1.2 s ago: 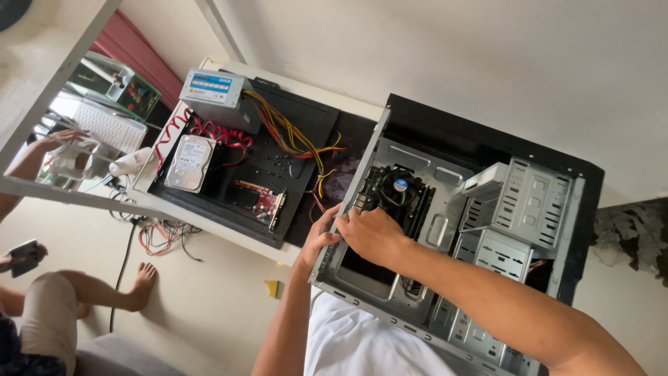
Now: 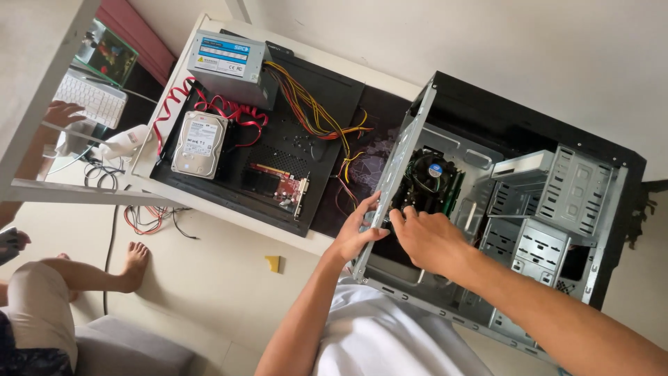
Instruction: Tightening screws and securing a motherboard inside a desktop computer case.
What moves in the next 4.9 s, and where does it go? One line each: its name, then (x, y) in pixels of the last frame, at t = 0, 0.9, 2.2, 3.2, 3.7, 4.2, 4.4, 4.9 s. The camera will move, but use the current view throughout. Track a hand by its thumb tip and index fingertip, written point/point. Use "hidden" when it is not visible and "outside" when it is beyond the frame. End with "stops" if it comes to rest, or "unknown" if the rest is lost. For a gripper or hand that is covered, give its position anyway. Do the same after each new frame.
right hand: (411, 239)/(402, 219) (409, 235)/(399, 210) (410, 233)/(401, 209) (389, 227)/(395, 234) (394, 238)/(395, 243) (396, 232)/(394, 228) (388, 227)/(390, 229) (385, 233)/(387, 245)

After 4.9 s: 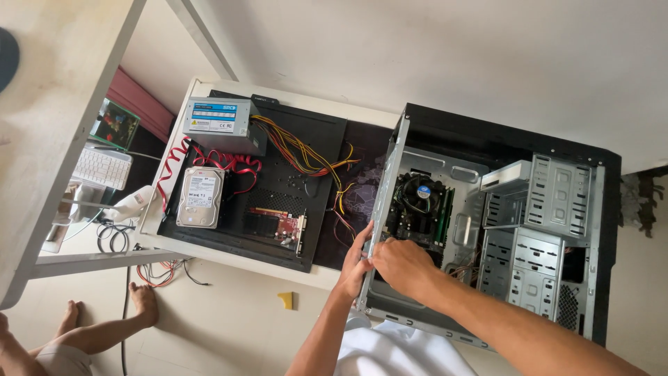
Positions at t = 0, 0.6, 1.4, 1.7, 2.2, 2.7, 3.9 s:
left hand: (373, 265)/(372, 218) (376, 263)/(372, 218) (376, 263)/(372, 220) (376, 262)/(372, 219) (376, 262)/(372, 220) (376, 262)/(371, 219) (365, 252)/(372, 223)
right hand: (383, 258)/(387, 269) (391, 265)/(389, 271) (401, 265)/(393, 268) (396, 263)/(391, 269) (395, 262)/(394, 270) (395, 260)/(394, 271) (395, 260)/(401, 272)

